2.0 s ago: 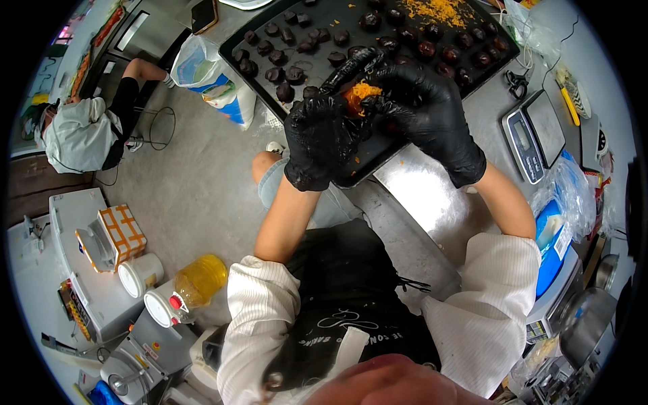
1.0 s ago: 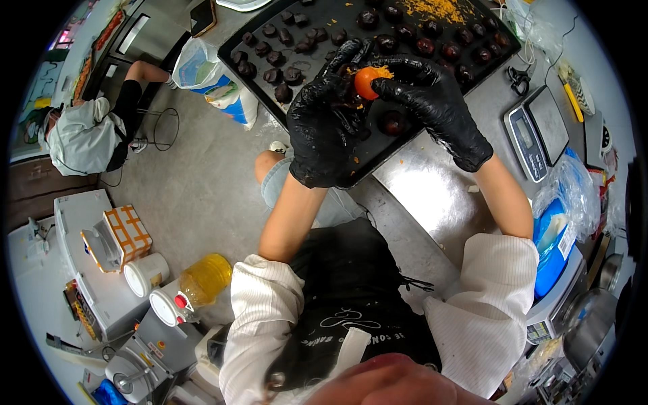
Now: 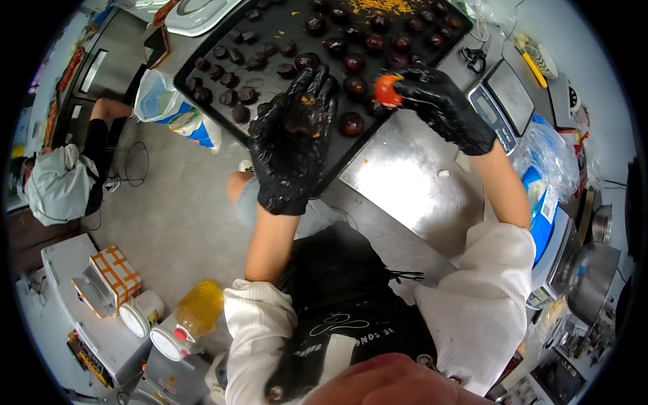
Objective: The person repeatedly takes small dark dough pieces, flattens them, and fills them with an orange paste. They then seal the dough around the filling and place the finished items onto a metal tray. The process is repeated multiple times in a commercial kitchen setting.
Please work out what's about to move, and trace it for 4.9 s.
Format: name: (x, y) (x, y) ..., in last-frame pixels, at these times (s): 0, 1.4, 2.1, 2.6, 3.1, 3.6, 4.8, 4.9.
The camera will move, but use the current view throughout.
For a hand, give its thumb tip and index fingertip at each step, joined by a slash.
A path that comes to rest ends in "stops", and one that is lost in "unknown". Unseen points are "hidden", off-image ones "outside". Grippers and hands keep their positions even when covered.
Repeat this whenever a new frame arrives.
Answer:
orange egg yolk: (388, 91) (433, 151) (433, 151) (433, 151) (433, 151) (433, 151) (398, 186) (377, 198)
dark dough piece: (305, 116) (381, 184) (366, 181) (367, 191) (370, 192) (373, 194) (370, 191) (368, 197)
small white filling piece: (443, 173) hidden (442, 171) (368, 197) (367, 203) (370, 204) (368, 201) (366, 208)
left hand: (281, 102)/(310, 76) (372, 159)/(402, 146) (351, 158)/(379, 143) (360, 168)/(393, 151) (352, 169)/(378, 158) (358, 169)/(389, 158) (355, 170)/(385, 152) (356, 184)/(387, 161)
right hand: (402, 87)/(385, 76) (404, 193)/(396, 182) (445, 175)/(447, 167) (379, 199)/(378, 188) (401, 180)/(390, 167) (403, 195)/(399, 185) (400, 198)/(404, 167) (387, 207)/(384, 180)

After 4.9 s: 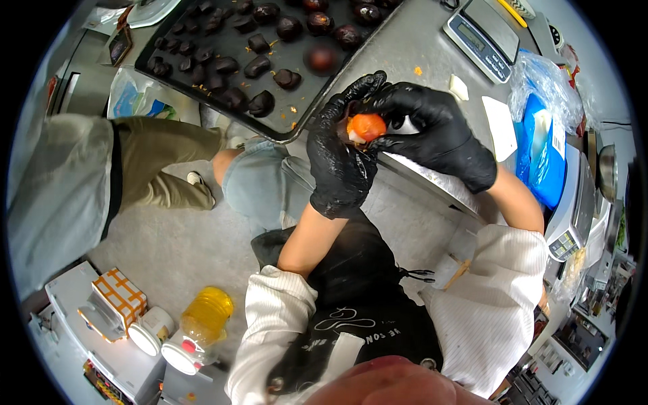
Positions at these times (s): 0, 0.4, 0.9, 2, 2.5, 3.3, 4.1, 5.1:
orange egg yolk: (367, 128) (348, 132) (340, 126) (174, 238) (154, 288) (163, 247) hidden hidden
dark dough piece: (354, 127) (338, 127) (329, 119) (175, 233) (155, 284) (167, 248) (160, 247) (160, 245)
small white filling piece: (353, 136) (338, 138) (328, 136) hidden hidden hidden hidden hidden
left hand: (336, 109)/(370, 82) (320, 103)/(349, 80) (300, 101)/(323, 74) (144, 237)/(151, 221) (140, 297)/(134, 274) (145, 250)/(157, 239) (135, 253)/(150, 243) (138, 240)/(152, 239)
right hand: (381, 142)/(371, 105) (374, 143)/(357, 119) (368, 136)/(355, 114) (213, 225)/(183, 226) (167, 279)/(143, 241) (172, 249)/(158, 227) (171, 243)/(155, 217) (168, 241)/(150, 218)

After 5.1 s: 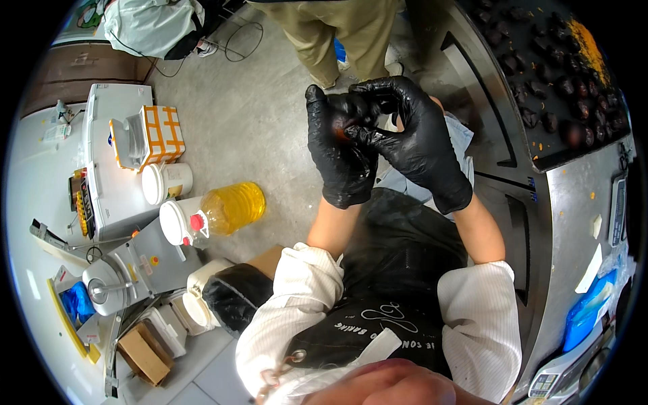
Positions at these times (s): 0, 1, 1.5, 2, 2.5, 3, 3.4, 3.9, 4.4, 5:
dark dough piece: (342, 126) (352, 128) (351, 120) (356, 113) (365, 120) (342, 116) (341, 119) (344, 121) (346, 115) (345, 130)
left hand: (312, 96)/(340, 111) (329, 105)/(348, 100) (326, 97)/(350, 97) (327, 92)/(351, 84) (331, 100)/(363, 94) (322, 91)/(343, 90) (322, 96)/(335, 92) (326, 91)/(355, 83) (304, 93)/(336, 84) (314, 91)/(344, 99)
right hand: (357, 131)/(361, 91) (371, 145)/(362, 111) (366, 132)/(366, 109) (372, 133)/(369, 98) (370, 132)/(371, 95) (372, 143)/(359, 115) (370, 140)/(355, 113) (365, 134)/(360, 112) (386, 117)/(404, 77) (390, 135)/(392, 105)

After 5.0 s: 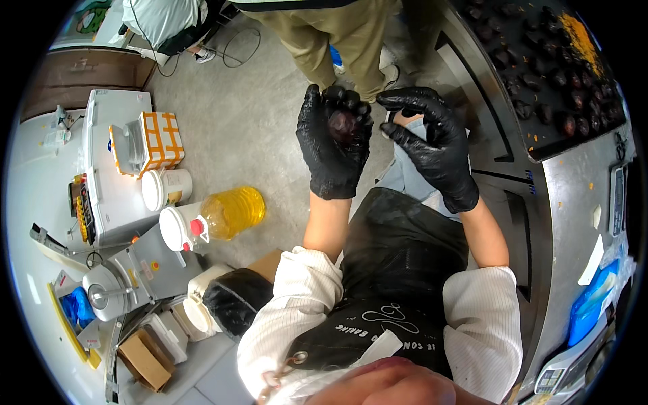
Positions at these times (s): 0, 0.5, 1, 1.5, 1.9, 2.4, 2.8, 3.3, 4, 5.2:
dark dough piece: (342, 127) (397, 117) (332, 141) (339, 141) (359, 149) (414, 165) (574, 245) (585, 246) (584, 241) (620, 163)
left hand: (311, 90)/(341, 97) (378, 146)/(352, 96) (332, 137)/(335, 115) (318, 122)/(334, 119) (327, 123)/(359, 116) (416, 155)/(410, 114) (481, 205)/(492, 201) (377, 170)/(387, 164) (339, 175)/(351, 169) (330, 146)/(342, 143)
right hand: (386, 130)/(387, 101) (399, 142)/(394, 99) (391, 145)/(375, 138) (363, 162)/(349, 126) (369, 166)/(358, 124) (409, 187)/(416, 143) (561, 245)/(578, 227) (575, 251)/(592, 236) (575, 242)/(588, 226) (613, 171)/(618, 153)

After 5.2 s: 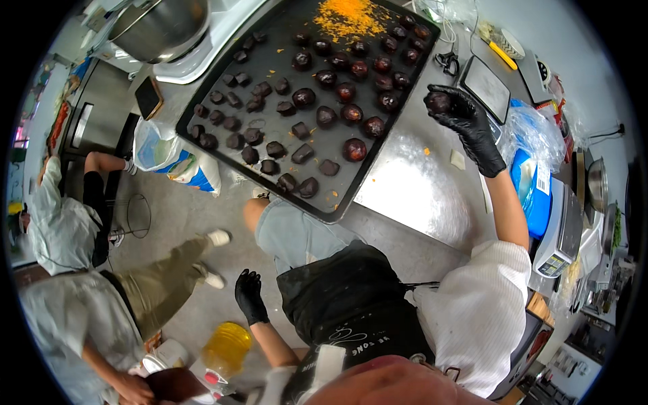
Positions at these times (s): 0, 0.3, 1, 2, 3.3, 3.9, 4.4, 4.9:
dark dough piece: (437, 102) (436, 107) (430, 105) (280, 47) (277, 50) (277, 50) hidden hidden
left hand: (240, 279)/(246, 270) (242, 278)/(246, 269) (243, 275)/(247, 265) (239, 269)/(243, 261) (201, 263)/(213, 245) (220, 295)/(224, 270) (238, 289)/(243, 264) (232, 299)/(232, 279)
right hand: (436, 116)/(434, 89) (432, 124)/(433, 93) (430, 114)/(425, 93) (287, 49)/(279, 38) (216, 260)/(213, 253) (231, 306)/(212, 284) (231, 334)/(204, 321) (250, 326)/(221, 311)

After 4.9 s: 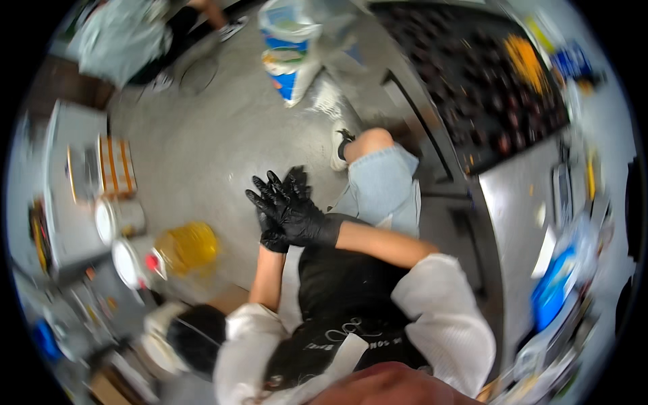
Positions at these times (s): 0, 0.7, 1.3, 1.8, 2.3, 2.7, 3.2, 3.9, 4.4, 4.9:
dark dough piece: hidden hidden (318, 189) (325, 181) (332, 171) (338, 163) (338, 169) (334, 164) stops
left hand: (266, 191)/(285, 170) (308, 198)/(323, 175) (300, 159)/(326, 178) (320, 153)/(335, 149) (335, 174)/(334, 160) (334, 168)/(327, 148) (334, 174)/(327, 152) (332, 174)/(323, 151) (332, 170)/(324, 147) (328, 169)/(322, 149)
right hand: (264, 231)/(249, 191) (267, 207)/(255, 160) (327, 174)/(320, 153) (340, 177)/(336, 153) (346, 178)/(342, 152) (344, 175)/(342, 154) (343, 174)/(340, 154) (345, 165)/(344, 153) (347, 164)/(342, 156) (343, 166)/(339, 158)

